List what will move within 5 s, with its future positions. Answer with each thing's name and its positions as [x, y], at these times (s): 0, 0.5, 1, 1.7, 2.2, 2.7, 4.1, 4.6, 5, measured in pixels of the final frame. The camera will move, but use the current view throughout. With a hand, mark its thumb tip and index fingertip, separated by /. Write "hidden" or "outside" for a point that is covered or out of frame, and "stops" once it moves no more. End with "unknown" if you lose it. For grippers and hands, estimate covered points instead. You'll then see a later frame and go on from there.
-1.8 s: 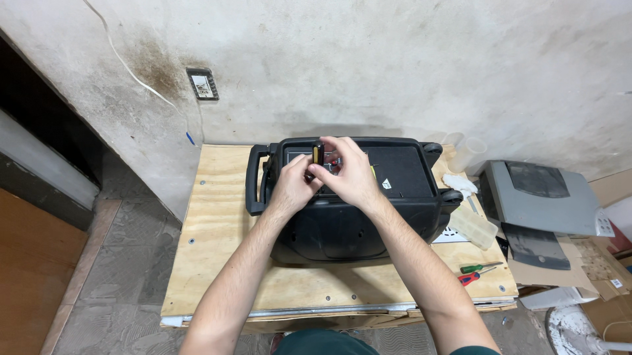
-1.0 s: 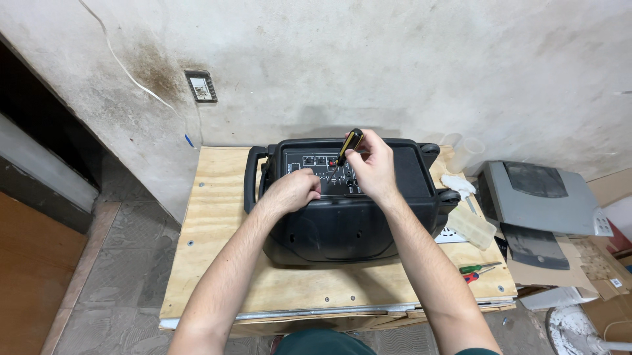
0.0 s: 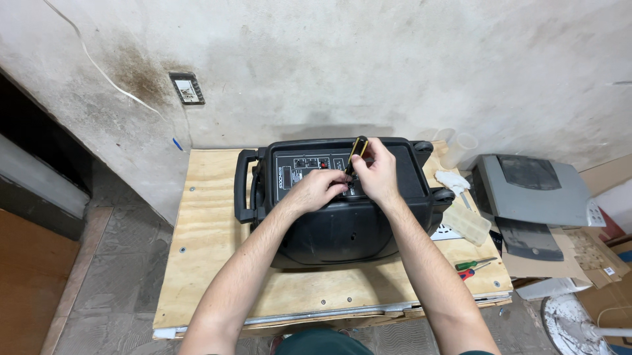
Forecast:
black and yellow screwdriver: [354, 164] [349, 167] [343, 171] [341, 170] [343, 171] [342, 169] [339, 169] [341, 168] [345, 167]
left hand: [345, 187]/[350, 181] [347, 193]/[349, 191] [345, 187]/[344, 188] [346, 189]/[341, 188] [347, 191]/[341, 188] [348, 190]/[340, 188] [348, 191]/[338, 190] [348, 193]/[338, 191] [342, 191]/[344, 188]
right hand: [358, 153]/[360, 142] [353, 138]/[343, 154] [342, 141]/[331, 153] [352, 147]/[341, 145] [360, 141]/[337, 151] [355, 151]/[333, 145] [342, 153]/[334, 146] [347, 149]/[330, 143] [350, 151]/[343, 135]

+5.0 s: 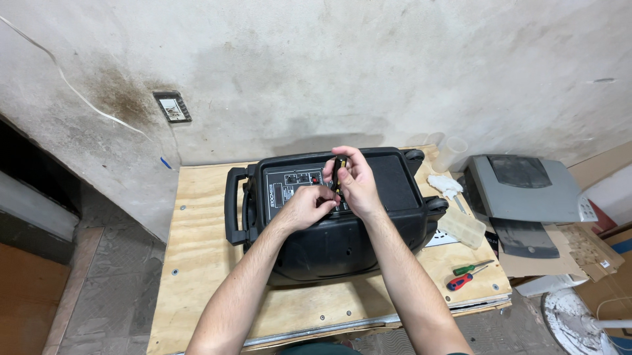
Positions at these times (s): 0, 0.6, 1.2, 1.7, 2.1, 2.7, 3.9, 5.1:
black and yellow screwdriver: [338, 181] [337, 180] [333, 182] [334, 182] [334, 183] [337, 179] [335, 181] [359, 169]
right hand: [342, 165]/[334, 149] [323, 173]/[331, 152] [335, 166]/[324, 162] [349, 160]/[321, 158] [340, 165]/[319, 159] [326, 174]/[333, 159] [342, 168]/[326, 171] [365, 159]/[348, 160]

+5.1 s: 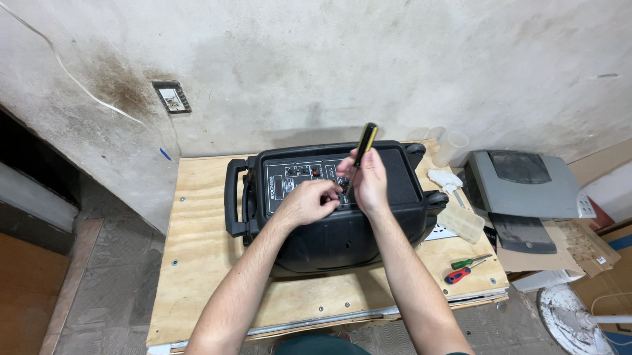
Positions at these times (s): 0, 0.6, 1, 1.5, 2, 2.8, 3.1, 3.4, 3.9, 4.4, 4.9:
black and yellow screwdriver: [359, 160] [394, 163] [392, 165] [393, 162] [382, 167] [378, 170] stops
left hand: [339, 200]/[339, 193] [339, 204]/[339, 202] [343, 204]/[331, 201] [319, 185]/[324, 178] [286, 163]/[292, 159] [265, 152]/[284, 146] [251, 152]/[275, 141] [252, 150]/[278, 140] [263, 152]/[301, 158] [264, 151]/[299, 159] [265, 150]/[301, 154]
right hand: [366, 150]/[348, 151] [405, 150]/[387, 153] [399, 151]/[383, 154] [392, 153]/[385, 151] [376, 168]/[384, 165] [356, 171]/[354, 171] [363, 170]/[358, 166] [358, 170]/[354, 164] [336, 170]/[333, 169] [346, 183]/[345, 182] [344, 179]/[348, 177]

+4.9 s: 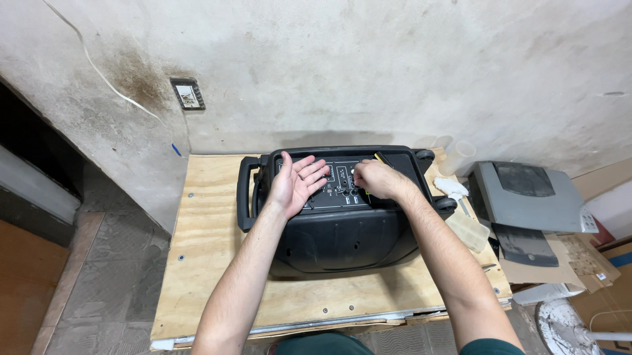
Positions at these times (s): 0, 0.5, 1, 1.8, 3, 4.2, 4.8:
left hand: [281, 151]/[314, 157] [282, 152]/[316, 159] [282, 152]/[315, 160] [277, 153]/[307, 158] [255, 157]/[284, 153] [263, 156]/[287, 155] [268, 154]/[297, 155]
right hand: [355, 184]/[358, 182] [352, 182]/[349, 174] [339, 171]/[335, 160] [337, 193]/[333, 186] [300, 157]/[293, 149] [307, 182]/[306, 178] [314, 189]/[319, 185]

